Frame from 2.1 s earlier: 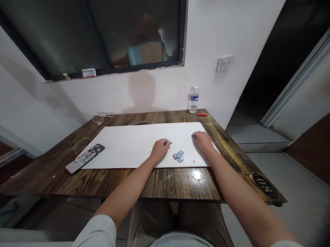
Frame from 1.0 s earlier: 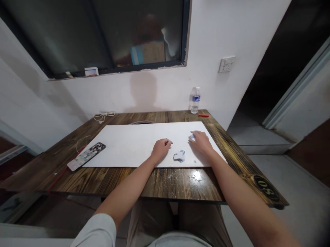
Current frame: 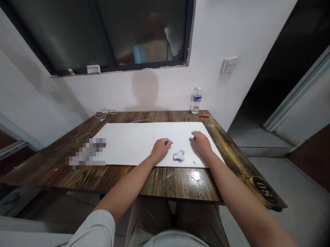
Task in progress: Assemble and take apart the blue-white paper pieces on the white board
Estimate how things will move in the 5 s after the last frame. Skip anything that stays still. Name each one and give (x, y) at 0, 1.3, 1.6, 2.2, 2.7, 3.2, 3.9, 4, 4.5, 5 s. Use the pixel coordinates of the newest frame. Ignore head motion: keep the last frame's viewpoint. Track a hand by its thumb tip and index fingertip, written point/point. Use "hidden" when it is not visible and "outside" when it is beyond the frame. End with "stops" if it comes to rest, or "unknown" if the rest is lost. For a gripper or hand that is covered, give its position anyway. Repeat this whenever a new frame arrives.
pile of blue-white paper pieces: (179, 156) (179, 156) (179, 156) (179, 156) (179, 156) (179, 156) (179, 156) (179, 156) (178, 153) (178, 145)
small handful of blue-white paper pieces: (194, 138) (193, 140) (192, 141) (190, 141) (191, 141) (189, 139) (184, 145) (183, 148) hidden hidden
right hand: (195, 138)/(191, 134) (196, 141)/(191, 140) (193, 142)/(190, 141) (190, 140)/(188, 137) (192, 142)/(189, 140) (190, 141)/(185, 137) (181, 147)/(181, 147) (180, 148)/(182, 148) (180, 159)/(175, 154) (182, 147)/(176, 142)

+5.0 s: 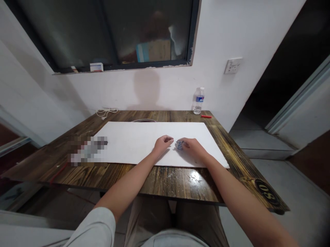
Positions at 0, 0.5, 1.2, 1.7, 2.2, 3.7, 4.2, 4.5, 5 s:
pile of blue-white paper pieces: (179, 145) (178, 146) (180, 153) (179, 152) (160, 143) (176, 149) (176, 150) (164, 142) (176, 146)
left hand: (174, 141)/(173, 140) (175, 148)/(175, 149) (174, 149)/(179, 152) (181, 152)/(184, 146) (168, 143)/(169, 139) (171, 146)/(178, 140) (182, 155)/(181, 146) (169, 143)/(171, 137) (178, 155)/(182, 148)
right hand: (184, 146)/(177, 142) (180, 147)/(180, 147) (180, 145)/(180, 149) (186, 135)/(185, 138) (186, 136)/(185, 140) (180, 146)/(179, 148) (183, 141)/(181, 143) stops

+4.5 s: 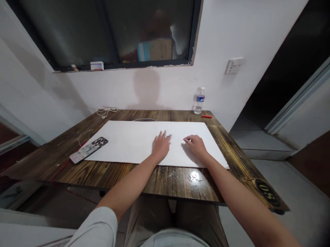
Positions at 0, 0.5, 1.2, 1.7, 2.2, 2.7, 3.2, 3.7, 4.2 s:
pile of blue-white paper pieces: (164, 141) (177, 145) (167, 139) (177, 145) (173, 141) (175, 143) (173, 141) (176, 144) (173, 145)
left hand: (170, 143)/(171, 136) (179, 154)/(183, 148) (169, 141)/(170, 139) (180, 151)/(180, 150) (170, 143)/(173, 135) (179, 152)/(177, 145) (172, 144)/(174, 137) (180, 149)/(178, 145) (177, 148)/(175, 140)
right hand: (185, 139)/(183, 141) (184, 140)/(182, 141) (183, 151)/(184, 147) (179, 147)/(178, 136) (179, 150)/(176, 144) (180, 145)/(178, 136) (179, 148)/(176, 148) (178, 147)/(177, 134) (179, 148)/(176, 148)

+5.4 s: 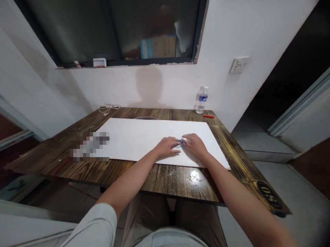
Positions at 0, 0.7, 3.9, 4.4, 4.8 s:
pile of blue-white paper pieces: (180, 143) (172, 142) stops
left hand: (180, 152)/(181, 145) (175, 140)/(173, 138) unknown
right hand: (183, 141)/(181, 139) (178, 149)/(174, 145) (199, 216)/(192, 181) unknown

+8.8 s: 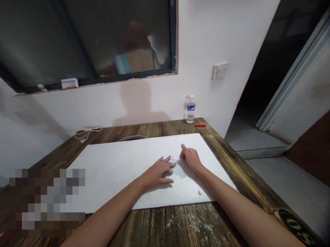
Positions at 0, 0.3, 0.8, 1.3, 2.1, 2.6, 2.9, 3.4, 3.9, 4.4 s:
pile of blue-white paper pieces: (174, 168) (171, 166) (172, 167) (170, 166) (165, 158) (173, 168) (169, 162) (163, 160) (161, 160) (171, 169)
left hand: (173, 185)/(173, 176) (176, 195)/(185, 179) (171, 175)/(174, 172) (172, 176)/(174, 175) (166, 167)/(171, 164) (171, 175)/(172, 172) (167, 169)/(171, 164) (163, 164)/(167, 160) (159, 162)/(164, 159) (174, 189)/(174, 179)
right hand: (182, 145)/(180, 159) (185, 143)/(181, 157) (184, 144)/(181, 157) (182, 144)/(180, 157) (181, 145)/(180, 158) (181, 145)/(180, 158) (181, 145)/(180, 157) (181, 145)/(180, 157) (180, 146)/(180, 158) (181, 150)/(177, 151)

